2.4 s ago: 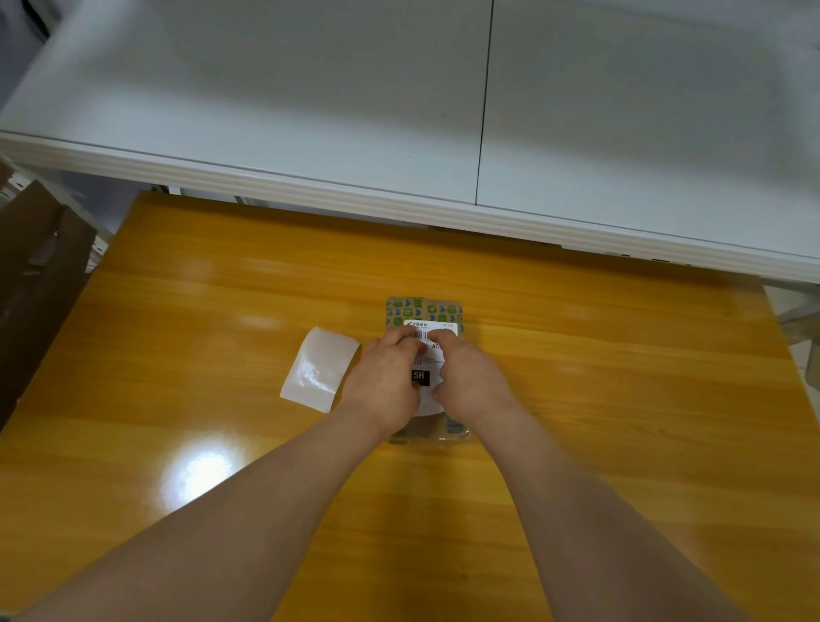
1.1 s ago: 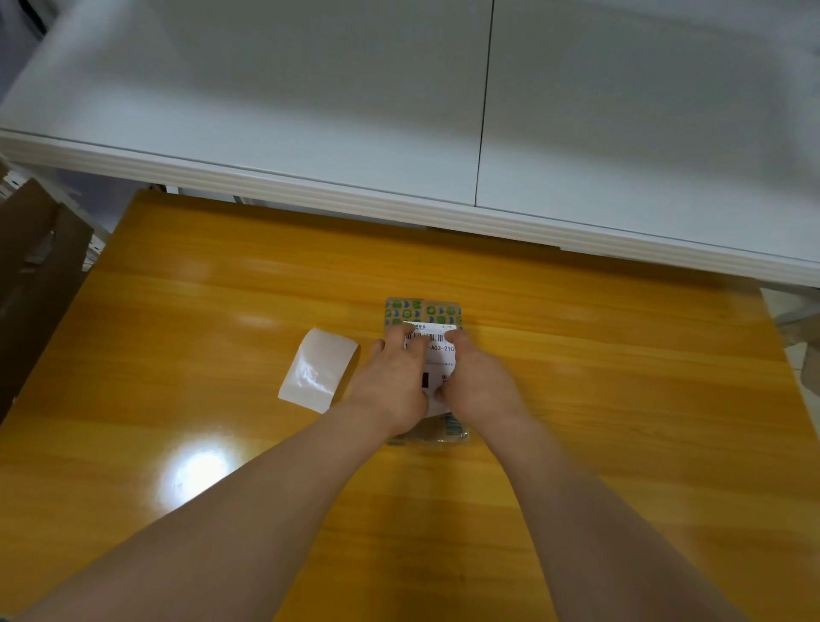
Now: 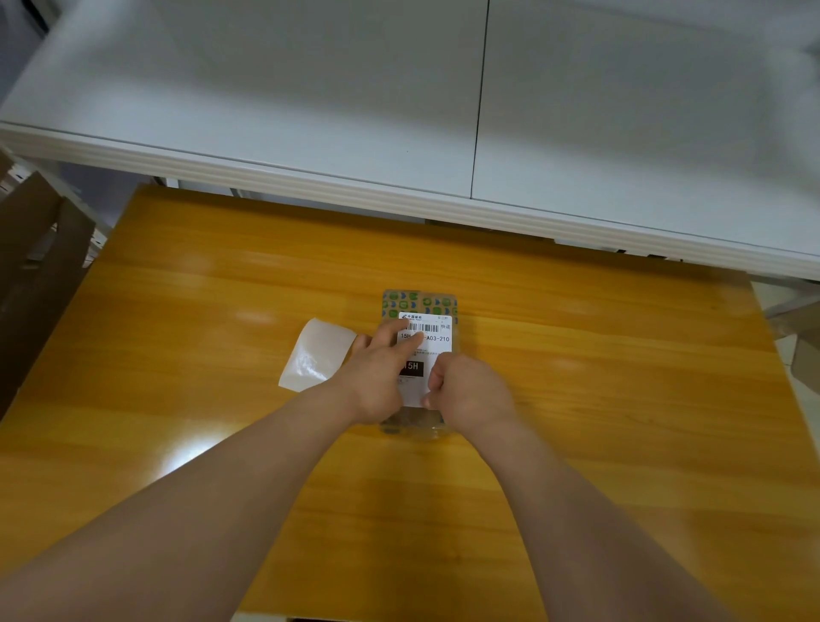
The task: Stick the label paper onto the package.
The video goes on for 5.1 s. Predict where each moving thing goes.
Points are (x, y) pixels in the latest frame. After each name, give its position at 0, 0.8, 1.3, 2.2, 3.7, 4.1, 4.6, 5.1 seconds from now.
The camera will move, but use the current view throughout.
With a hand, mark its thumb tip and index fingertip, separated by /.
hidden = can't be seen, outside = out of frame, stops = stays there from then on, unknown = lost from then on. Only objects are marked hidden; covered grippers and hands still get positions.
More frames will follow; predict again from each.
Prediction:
brown cardboard package with white shipping label: (419, 363) (420, 361) (419, 361) (420, 359) (434, 387) (432, 389) (429, 391) (412, 388)
left hand: (393, 394)/(416, 329) (398, 368)/(400, 313) (412, 367)/(395, 278) (405, 338)/(395, 290) (441, 395)/(437, 302) (436, 357)/(435, 310) (428, 336)/(438, 311) (429, 381)/(442, 303)
right hand: (426, 398)/(432, 387) (425, 370)/(431, 324) (419, 370)/(434, 288) (417, 333)/(431, 291) (436, 396)/(447, 308) (442, 357)/(443, 316) (451, 347)/(441, 320) (426, 410)/(449, 313)

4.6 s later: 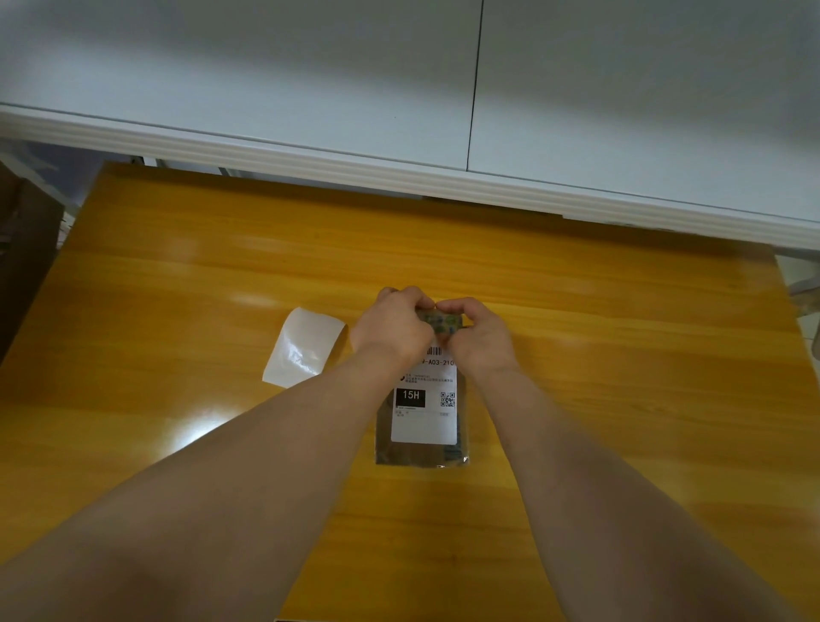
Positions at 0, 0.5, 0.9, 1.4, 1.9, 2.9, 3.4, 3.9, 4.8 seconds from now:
brown cardboard package with white shipping label: (422, 386) (403, 383) (404, 384) (404, 385) (414, 374) stops
left hand: (420, 326)/(431, 298) (421, 376)/(435, 289) (426, 349)/(427, 301) (434, 327)/(428, 303) (404, 296)/(383, 302) (416, 319)/(407, 291) (430, 347)/(405, 291) (428, 359)/(410, 298) (448, 375)/(411, 289)
right hand: (446, 337)/(435, 309) (417, 409)/(443, 300) (425, 380)/(434, 306) (437, 350)/(432, 311) (417, 358)/(446, 310) (420, 345)/(421, 325) (443, 336)/(440, 323) (427, 382)/(433, 343) (443, 391)/(452, 352)

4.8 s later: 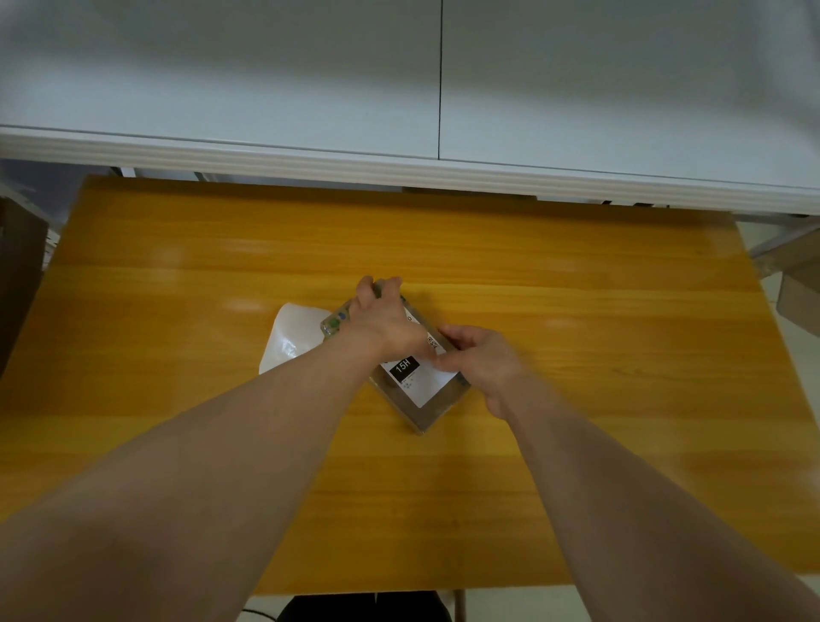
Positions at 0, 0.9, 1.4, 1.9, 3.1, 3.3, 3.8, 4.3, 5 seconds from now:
left hand: (435, 352)/(394, 276) (443, 349)/(399, 278) (438, 366)/(411, 287) (431, 369)/(425, 276) (409, 376)/(360, 364) (412, 387)/(367, 360) (395, 355)/(369, 357) (390, 400)/(391, 347) (382, 356)/(384, 348)
right hand: (431, 366)/(437, 331) (447, 359)/(437, 337) (445, 380)/(438, 340) (447, 382)/(435, 341) (417, 372)/(439, 354) (422, 389)/(439, 359) (402, 353)/(441, 340) (406, 392)/(440, 342) (386, 365)/(434, 345)

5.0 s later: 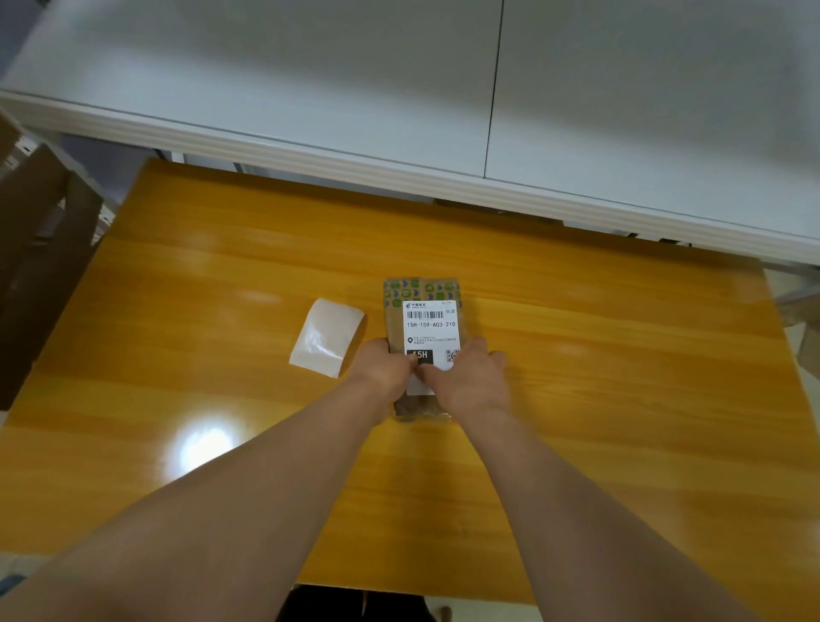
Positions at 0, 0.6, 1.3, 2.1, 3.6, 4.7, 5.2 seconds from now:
brown cardboard package with white shipping label: (425, 348) (442, 361) (440, 362) stops
left hand: (413, 358)/(414, 350) (403, 352)/(423, 346) (415, 364)/(426, 334) (418, 325)/(421, 341) (445, 318)/(420, 304) (464, 308)/(446, 318) (457, 317)/(442, 316)
right hand: (416, 367)/(462, 353) (426, 359)/(441, 327) (435, 352)/(424, 315) (419, 316)/(426, 326) (461, 306)/(442, 299) (466, 311)/(441, 312) (470, 310)/(450, 297)

